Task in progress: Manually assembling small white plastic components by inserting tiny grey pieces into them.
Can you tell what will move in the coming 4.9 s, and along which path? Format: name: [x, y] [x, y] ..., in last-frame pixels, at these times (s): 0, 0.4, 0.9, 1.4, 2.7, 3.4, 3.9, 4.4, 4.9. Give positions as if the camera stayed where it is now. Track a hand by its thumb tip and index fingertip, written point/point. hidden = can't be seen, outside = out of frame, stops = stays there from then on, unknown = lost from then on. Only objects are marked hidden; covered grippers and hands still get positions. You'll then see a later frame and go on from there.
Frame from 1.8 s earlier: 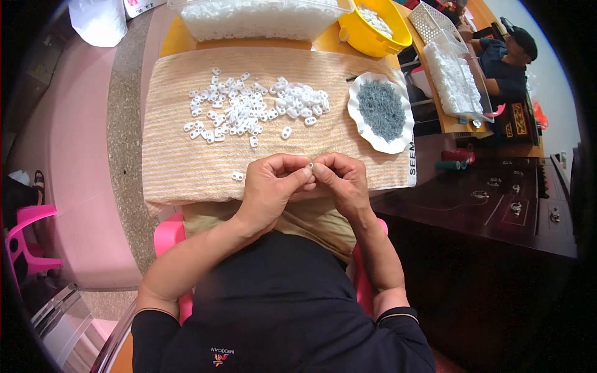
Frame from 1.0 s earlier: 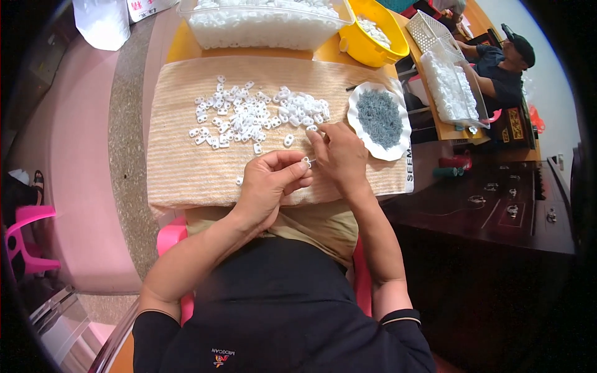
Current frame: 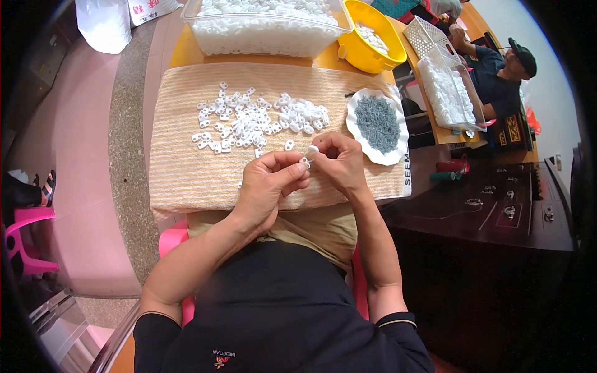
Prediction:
white oval two-hole plastic housing: [312, 149] [312, 160] [306, 161] [302, 160] [314, 159] [314, 157] [313, 157] [312, 158] [308, 161]
small white plastic insert: [304, 163] [302, 160] [297, 156] [296, 155] [301, 162] stops
left hand: [301, 165]/[301, 158] [297, 161]/[296, 155] [291, 158]/[290, 151] [289, 157]/[288, 150] [295, 162]/[295, 157] [295, 164]/[295, 159] [295, 164]/[295, 159] [297, 165]/[297, 160] [298, 166]/[300, 162]
right hand: [312, 153]/[316, 152] [310, 165]/[317, 163] [304, 168]/[306, 163] [306, 166]/[301, 159] [316, 168]/[310, 152] [316, 167]/[310, 151] [314, 166]/[309, 151] [313, 168]/[308, 152] [310, 172]/[304, 155]

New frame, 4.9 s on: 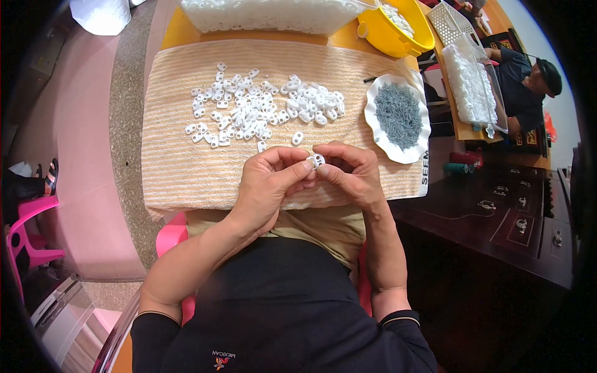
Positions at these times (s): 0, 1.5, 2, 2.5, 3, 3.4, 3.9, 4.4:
white oval two-hole plastic housing: [319, 160] [323, 165] [328, 172] [331, 182] stops
small white plastic insert: [312, 162] [316, 166] [319, 169] [323, 174] [322, 174] [322, 170] [322, 173] hidden
left hand: [307, 163]/[309, 158] [310, 165]/[313, 162] [315, 171]/[317, 165] [319, 176]/[316, 175] [319, 179]/[318, 178] [319, 172]/[318, 171] [318, 173]/[314, 174] [315, 167]/[315, 168]
right hand: [320, 171]/[314, 150] [325, 172]/[319, 154] [331, 182]/[323, 159] [329, 187]/[322, 164] [326, 191]/[320, 169] [323, 188]/[318, 164] [323, 189]/[322, 164] [320, 184]/[321, 159]

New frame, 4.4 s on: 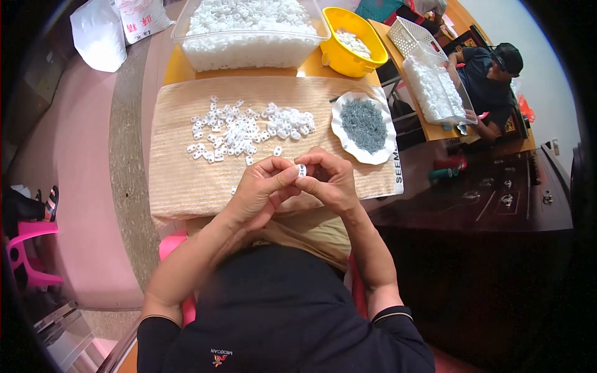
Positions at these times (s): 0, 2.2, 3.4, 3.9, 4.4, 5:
white oval two-hole plastic housing: [301, 171] [311, 128] stops
right hand: [297, 181]/[296, 162] [314, 136]/[317, 136] [299, 168]/[297, 161] [303, 168]/[296, 161] [303, 164]/[296, 159] [295, 170]/[287, 157]

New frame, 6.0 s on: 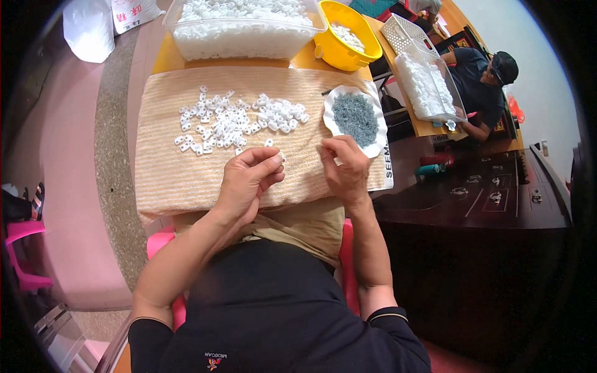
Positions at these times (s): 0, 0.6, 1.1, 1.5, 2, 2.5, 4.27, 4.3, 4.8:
small white plastic insert: [282, 158] [286, 162] [287, 163] [288, 166] [290, 171] hidden hidden hidden hidden
left hand: [277, 158]/[277, 154] [281, 163]/[280, 159] [282, 164]/[281, 160] [283, 165]/[283, 161] [286, 170]/[289, 164] [296, 176]/[300, 174] [291, 170]/[293, 177] stops
right hand: [320, 151]/[323, 143] [338, 145]/[341, 140] [341, 143]/[345, 143] [350, 141]/[351, 140] [352, 142]/[354, 140] [315, 169]/[320, 167] [332, 157]/[335, 156] [339, 152]/[342, 151] [298, 182]/[298, 166]

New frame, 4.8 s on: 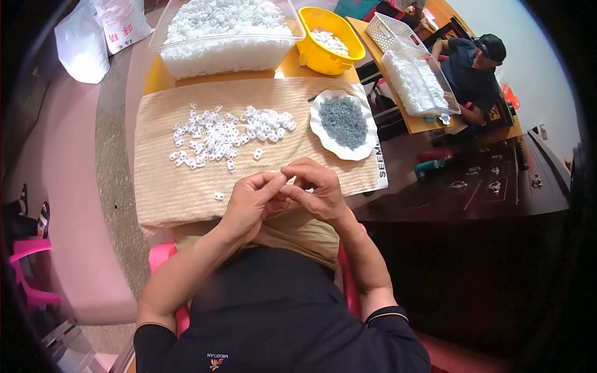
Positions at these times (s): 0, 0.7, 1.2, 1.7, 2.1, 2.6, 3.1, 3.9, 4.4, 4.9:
left hand: [279, 176]/[286, 182] [277, 177]/[281, 173] [276, 177]/[277, 172] [277, 179]/[279, 174] [277, 180]/[279, 175] [278, 183]/[279, 178] [279, 181]/[281, 176] [276, 177]/[277, 171] [277, 177]/[277, 172] unknown
right hand: [287, 188]/[286, 173] [296, 175]/[294, 173] [290, 178]/[288, 179] [290, 177]/[288, 178] [289, 179]/[287, 182] [286, 181]/[284, 185] [286, 177]/[282, 183] [309, 135]/[305, 126] [296, 130]/[297, 125] [296, 136]/[298, 133]

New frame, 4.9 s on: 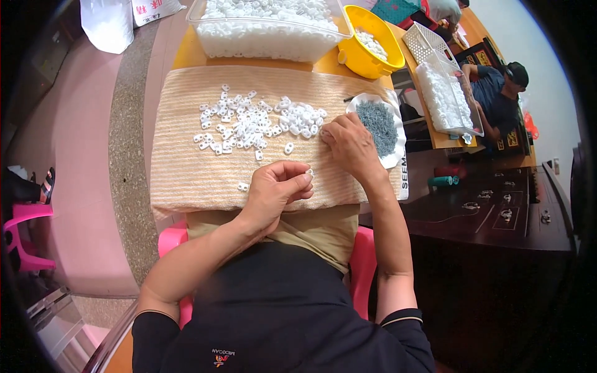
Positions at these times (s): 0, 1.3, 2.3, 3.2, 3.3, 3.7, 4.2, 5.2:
white oval two-hole plastic housing: [324, 132] [318, 144] [317, 169] [314, 173] stops
right hand: [328, 135]/[330, 132] [326, 149]/[323, 145] [318, 179]/[314, 161] [316, 183]/[309, 166] [315, 184]/[309, 166] [315, 184]/[308, 167] [316, 184]/[308, 167] [317, 189]/[309, 172]

